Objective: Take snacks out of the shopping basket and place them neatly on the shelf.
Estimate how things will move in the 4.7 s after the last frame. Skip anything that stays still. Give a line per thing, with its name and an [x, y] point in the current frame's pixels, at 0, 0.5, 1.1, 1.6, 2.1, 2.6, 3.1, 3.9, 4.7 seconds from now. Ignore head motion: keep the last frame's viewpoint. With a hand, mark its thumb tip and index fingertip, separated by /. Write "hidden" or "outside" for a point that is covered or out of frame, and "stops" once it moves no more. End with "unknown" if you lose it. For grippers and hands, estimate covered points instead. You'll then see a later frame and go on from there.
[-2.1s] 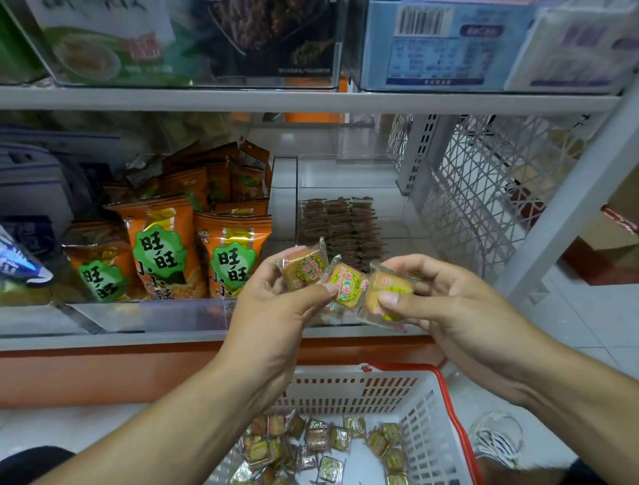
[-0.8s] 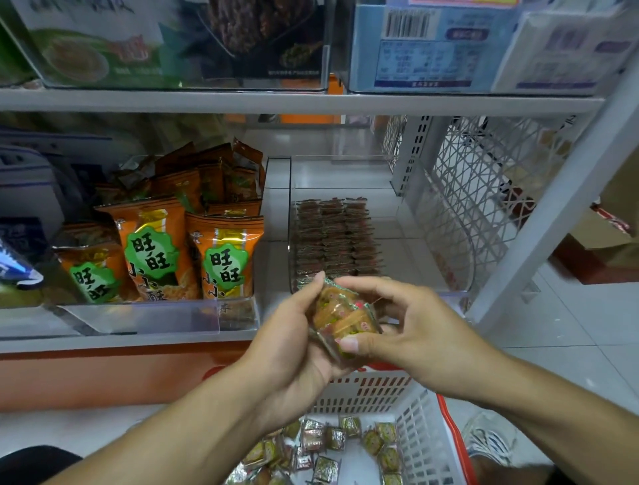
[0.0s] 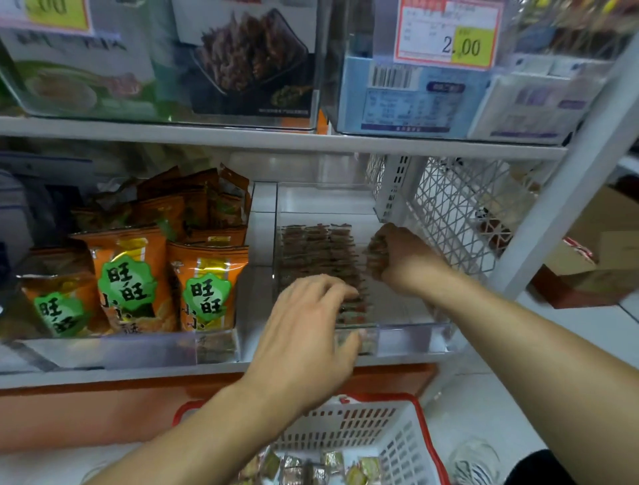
bunch of small wrapped cakes: [377, 255] [364, 243] [366, 245] [360, 244] stops
left hand: [366, 323]/[359, 284] [359, 311]/[337, 269] [359, 329]/[344, 291] [332, 435]/[332, 409] outside outside outside outside outside
right hand: [371, 269]/[375, 243] [362, 238]/[366, 227] [363, 240]/[381, 228] [344, 325]/[330, 326] outside outside outside outside outside

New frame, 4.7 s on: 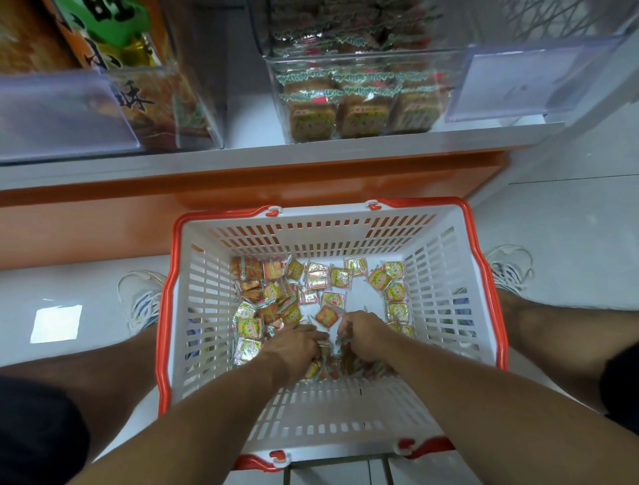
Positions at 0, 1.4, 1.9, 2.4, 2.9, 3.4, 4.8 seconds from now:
bunch of small wrapped cakes: [319, 350] [345, 245] [238, 124] [298, 149] [356, 187] [310, 119] [317, 165]
left hand: [304, 355]/[320, 353] [394, 238]/[379, 237] [280, 47]/[276, 95] [320, 51]/[319, 42] outside/[442, 32] outside [422, 21]/[384, 81]
right hand: [358, 342]/[341, 334] [498, 244]/[419, 192] [543, 165]/[459, 85] [442, 177]/[386, 80] unknown

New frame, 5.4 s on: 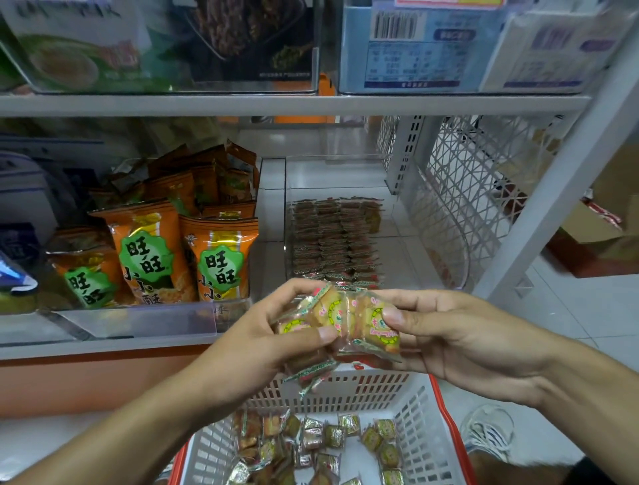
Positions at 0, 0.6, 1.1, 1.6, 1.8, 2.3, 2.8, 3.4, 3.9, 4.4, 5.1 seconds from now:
bunch of small wrapped cakes: [359, 322] [369, 351] [395, 219] [379, 223] [378, 225] [377, 226] [373, 230] stops
bunch of small wrapped cakes: [304, 348] [313, 365] [339, 305] [344, 308] [345, 312] [341, 309] [322, 305] [325, 306] [345, 292] [349, 288] [390, 249]
left hand: [332, 336]/[335, 298] [348, 335]/[352, 339] [359, 263]/[357, 270] [362, 269]/[358, 275] [364, 271]/[359, 277] [362, 271]/[358, 276] [341, 264]/[338, 272] [311, 249]/[336, 264] [322, 284]/[336, 236] [338, 280]/[343, 261] [348, 310]/[359, 277]
right hand: [380, 323]/[349, 306] [385, 354]/[351, 297] [391, 236]/[387, 194] [373, 232]/[381, 209] [380, 231]/[379, 220] [366, 228]/[368, 208] [391, 276]/[392, 284] [340, 276]/[342, 251] [379, 271]/[373, 260] [365, 288]/[346, 274] [412, 245]/[389, 238]

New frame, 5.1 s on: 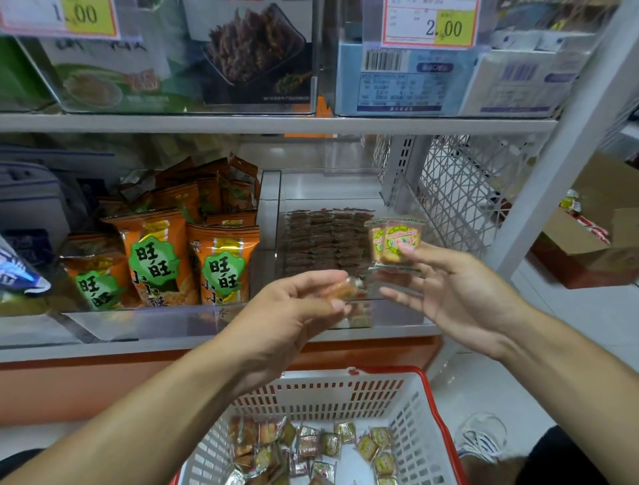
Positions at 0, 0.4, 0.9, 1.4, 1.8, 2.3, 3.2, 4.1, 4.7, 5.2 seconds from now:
bunch of small wrapped cakes: [381, 255] [359, 268] [349, 292] [343, 313] [366, 252] [378, 256] [362, 270] hidden hidden hidden
left hand: [342, 311]/[353, 281] [315, 266]/[331, 272] [315, 270]/[334, 279] [318, 270]/[354, 297] [327, 242]/[352, 266] [360, 346]/[345, 267] [339, 442]/[347, 390] outside outside outside
right hand: [401, 252]/[381, 245] [386, 274]/[362, 262] [359, 319]/[349, 279] [343, 336]/[325, 280] [369, 274]/[360, 233] [374, 260]/[389, 212] [340, 328]/[325, 336] outside outside outside

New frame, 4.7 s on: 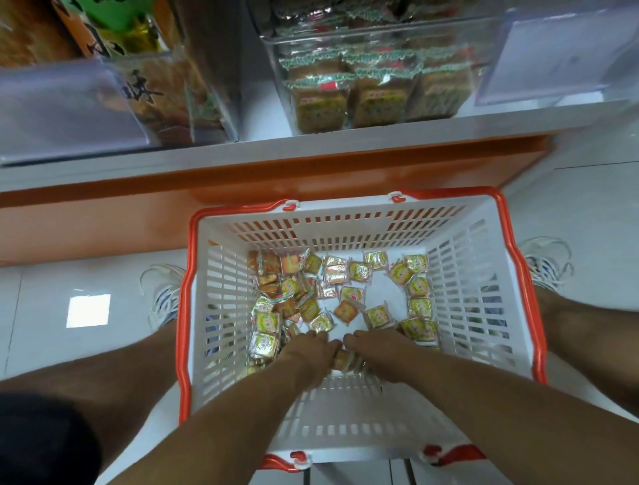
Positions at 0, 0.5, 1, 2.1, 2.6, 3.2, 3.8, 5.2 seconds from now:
bunch of small wrapped cakes: [345, 358] [353, 352] [346, 313] outside outside hidden outside outside
single small wrapped cake: hidden hidden hidden [262, 113] [300, 105] [255, 48] [296, 70] outside
left hand: [318, 363]/[332, 340] [344, 360]/[338, 351] [326, 310]/[333, 322] unknown
right hand: [371, 356]/[349, 339] [362, 358]/[361, 348] [352, 331]/[356, 308] unknown

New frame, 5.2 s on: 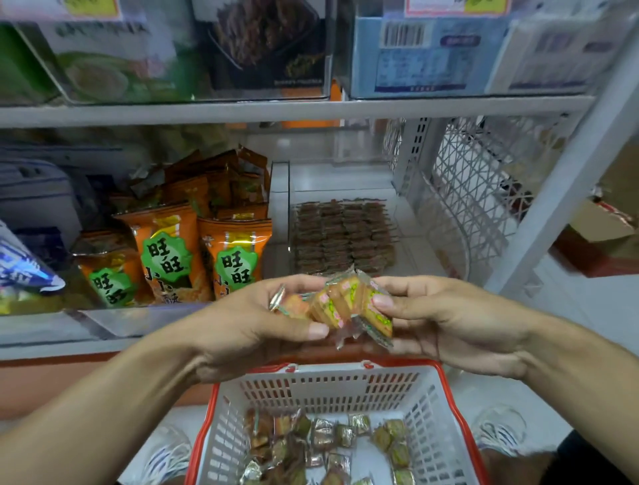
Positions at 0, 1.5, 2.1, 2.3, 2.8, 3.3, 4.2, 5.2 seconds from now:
bunch of small wrapped cakes: [351, 305] [397, 261] hidden hidden hidden hidden [391, 271] hidden
single small wrapped cake: [292, 306] [339, 318] [335, 303] [336, 292] [362, 260] [396, 265] hidden hidden
left hand: [320, 343]/[341, 297] [347, 283]/[354, 285] [314, 258]/[351, 275] [311, 250]/[358, 267] [340, 278]/[342, 268] [375, 349]/[366, 270] [336, 450]/[342, 427] outside
right hand: [371, 312]/[342, 299] [396, 269]/[401, 241] [346, 250]/[347, 233] [341, 311]/[323, 271] [365, 273]/[365, 244] [406, 263]/[397, 251] [362, 393]/[352, 389] outside

